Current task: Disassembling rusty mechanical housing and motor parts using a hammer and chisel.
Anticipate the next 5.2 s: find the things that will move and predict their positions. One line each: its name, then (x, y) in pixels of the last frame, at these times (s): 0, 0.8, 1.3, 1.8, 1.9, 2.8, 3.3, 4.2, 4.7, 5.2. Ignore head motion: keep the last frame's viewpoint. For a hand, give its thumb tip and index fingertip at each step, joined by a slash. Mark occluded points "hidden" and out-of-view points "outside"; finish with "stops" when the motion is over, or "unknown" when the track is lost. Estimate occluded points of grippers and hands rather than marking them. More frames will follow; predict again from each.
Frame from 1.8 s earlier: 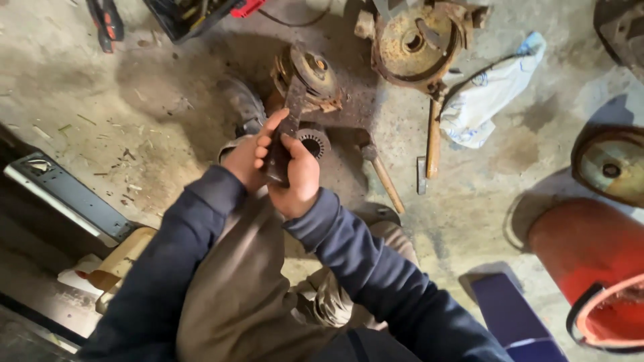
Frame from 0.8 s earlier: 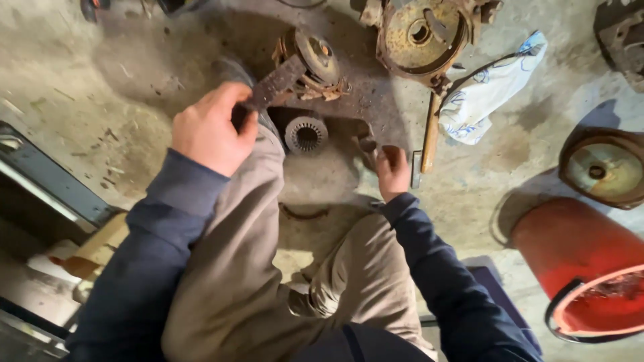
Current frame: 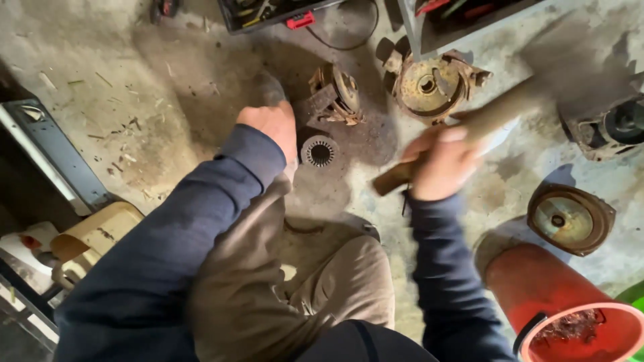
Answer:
flat rusty steel chisel bar: (303, 112) (299, 92) (297, 104) (302, 102) (279, 105) (297, 100) (296, 111) (312, 126) (311, 127) (317, 120)
small sledgehammer with wooden handle: (483, 121) (373, 129) (374, 123) (337, 142) (343, 140) (382, 194) (378, 215) (381, 213) (428, 191) (381, 197)
rusty rotor assembly with round impeller: (336, 95) (336, 95) (336, 95) (332, 89) (331, 83) (338, 92) (332, 93) (322, 87) (330, 80) (322, 75)
left hand: (286, 133)/(280, 119) (278, 107)/(272, 101) (283, 124)/(275, 116) (283, 124)/(275, 115) (268, 118)/(265, 109) (274, 112)/(272, 94) (273, 128)/(265, 112) (308, 145)/(285, 125) (299, 154)/(280, 138) (316, 151)/(298, 140)
right hand: (444, 131)/(415, 148) (361, 143)/(363, 144) (364, 132)/(369, 139) (320, 168)/(323, 164) (332, 160)/(337, 163) (364, 201)/(367, 208) (360, 223)/(363, 228) (358, 216)/(361, 221) (391, 197)/(390, 200) (358, 202)/(357, 206)

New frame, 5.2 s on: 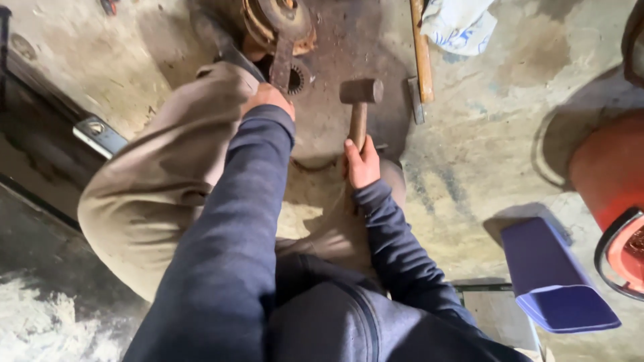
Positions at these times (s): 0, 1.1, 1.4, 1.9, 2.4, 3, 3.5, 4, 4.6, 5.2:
flat rusty steel chisel bar: (280, 72) (240, 60) (219, 49) (228, 64) (225, 63) (236, 24) (228, 18) (229, 15) (232, 7) outside
small sledgehammer with wooden handle: (358, 129) (380, 101) (386, 104) (361, 87) (358, 72) (358, 72) (358, 72) (381, 98) (364, 84) (287, 25)
rusty rotor assembly with round impeller: (279, 22) (266, 21) (264, 14) (250, 5) (259, 31) (281, 23) (272, 21) outside stops
left hand: (290, 105)/(270, 100) (238, 84)/(220, 74) (211, 65)/(187, 49) (221, 83)/(193, 67) (219, 80)/(196, 66) (217, 37)/(203, 29) (218, 41)/(199, 22) (219, 35)/(199, 14) (204, 13)/(198, 5) (207, 22)/(203, 10)
right hand: (350, 144)/(352, 149) (372, 121)/(375, 122) (379, 124)/(382, 126) (355, 104)/(366, 83) (296, 61)/(300, 18) (286, 79)/(300, 79) (312, 82)/(318, 70) (374, 119)/(393, 105) (365, 112)/(370, 107) (305, 75)/(319, 58)

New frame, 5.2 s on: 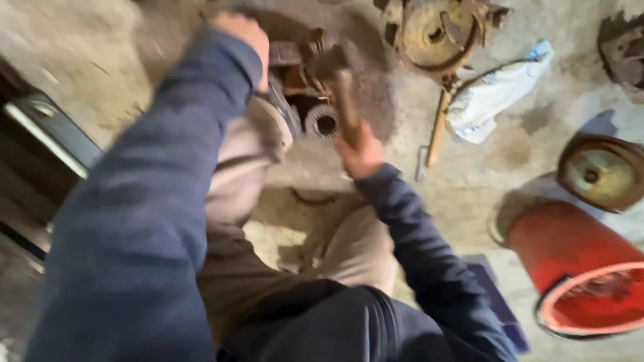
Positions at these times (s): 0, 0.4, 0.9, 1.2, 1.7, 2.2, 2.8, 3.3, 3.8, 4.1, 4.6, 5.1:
flat rusty steel chisel bar: (278, 53) (278, 55) (267, 70) (262, 74) (238, 135) (222, 152) (244, 153) (250, 140) (247, 141) (247, 139) (251, 120) (243, 121)
small sledgehammer with wooden handle: (345, 106) (475, 47) (377, 130) (377, 171) (364, 161) (350, 151) hidden hidden hidden hidden hidden (384, 180)
rusty rotor assembly with round impeller: (310, 66) (310, 66) (302, 71) (298, 68) (291, 75) (295, 68) (286, 67) (279, 63) (275, 66) (273, 68) (277, 70) (276, 78)
left hand: (256, 77)/(253, 64) (256, 52)/(251, 53) (246, 75)/(242, 78) (244, 75)/(240, 74) (207, 170)/(186, 156) (216, 200)/(188, 191) (229, 184)/(212, 168) (240, 176)/(218, 160) (239, 176)/(218, 164) (243, 171)/(220, 158) (249, 156)/(225, 136) (234, 149)/(215, 134)
right hand: (335, 141)/(352, 130) (423, 79)/(428, 69) (366, 158)/(376, 154) (372, 188)/(377, 187) (339, 139)/(349, 114) (287, 90)/(306, 46) (299, 68)/(311, 56) (285, 45)/(305, 55) unknown

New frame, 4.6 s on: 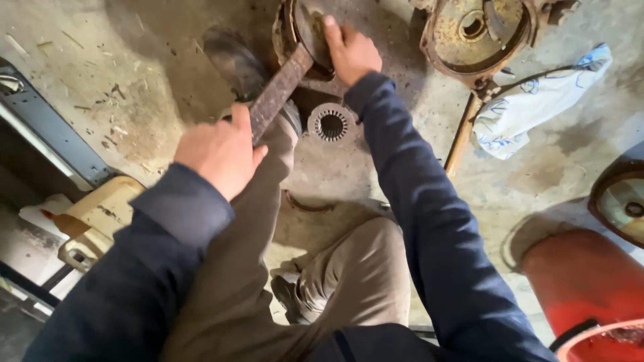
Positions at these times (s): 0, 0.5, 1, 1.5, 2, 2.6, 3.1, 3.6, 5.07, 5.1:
flat rusty steel chisel bar: (268, 106) (257, 106) (269, 93) (220, 63) (281, 60) (279, 51) (275, 33) hidden (166, 11) (182, 18)
small sledgehammer with wooden handle: hidden (417, 181) (400, 186) (404, 193) (406, 188) (403, 174) (394, 198) (392, 186) stops
rusty rotor assembly with round impeller: (307, 36) (305, 49) (305, 49) (292, 52) (310, 57) (313, 50) (338, 48) (288, 30) stops
left hand: (262, 154)/(233, 125) (244, 141)/(221, 120) (252, 121)/(244, 101) (211, 80)/(200, 53) (263, 91)/(250, 66) (258, 81)/(248, 67) (261, 59)/(252, 24) unknown
right hand: (328, 32)/(339, 48) (407, 184)/(433, 166) (389, 190)/(400, 167) (398, 205)/(417, 173) (400, 200)/(415, 166) (397, 190)/(414, 152) (393, 211)/(404, 172) (390, 205)/(403, 164) stops

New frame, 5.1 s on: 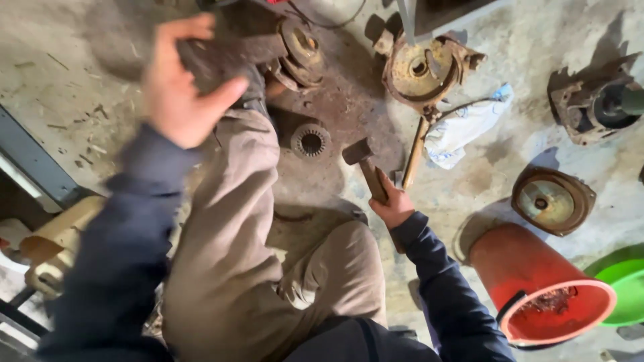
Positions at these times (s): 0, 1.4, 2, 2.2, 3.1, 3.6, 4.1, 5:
flat rusty steel chisel bar: (233, 54) (220, 28) (241, 48) (234, 49) (221, 67) (229, 77) (234, 75) (208, 96)
small sledgehammer with wooden handle: (373, 183) (263, 27) (194, 54) (136, 48) (351, 118) (377, 198) (437, 95) (285, 115)
rusty rotor assembly with round impeller: (299, 54) (299, 54) (299, 54) (299, 54) (299, 54) (306, 91) (312, 70) (268, 54)
left hand: (234, 72)/(208, 37) (245, 37)/(227, 26) (245, 41)/(242, 37) (246, 40)/(251, 42) (218, 68)/(183, 31) (208, 59)/(177, 55) (198, 65)/(184, 75) (186, 108)/(183, 124)
right hand: (371, 202)/(380, 167) (296, 67)/outside (232, 81)/(141, 15) (222, 76)/(106, 22) (351, 159)/(362, 88) (369, 216)/(386, 172) (412, 126)/(443, 78) (295, 146)/(308, 115)

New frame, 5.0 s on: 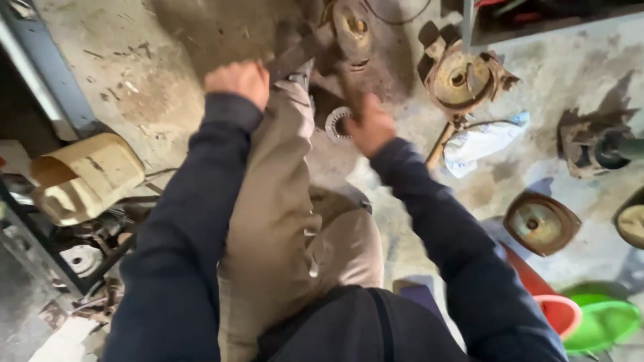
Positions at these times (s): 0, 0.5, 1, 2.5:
flat rusty steel chisel bar: (287, 61) (290, 65) (281, 60) (289, 48)
small sledgehammer with wooden handle: (350, 93) (373, 70) (385, 111) (342, 104)
rusty rotor assembly with round impeller: (347, 32) (344, 40) (337, 20) (350, 34)
left hand: (266, 69)/(258, 84) (261, 69)/(254, 86) (250, 69)/(244, 90) (263, 53)/(257, 71)
right hand: (354, 123)/(372, 95) (368, 84)/(397, 56) (374, 126)/(388, 112) (339, 126)/(354, 110)

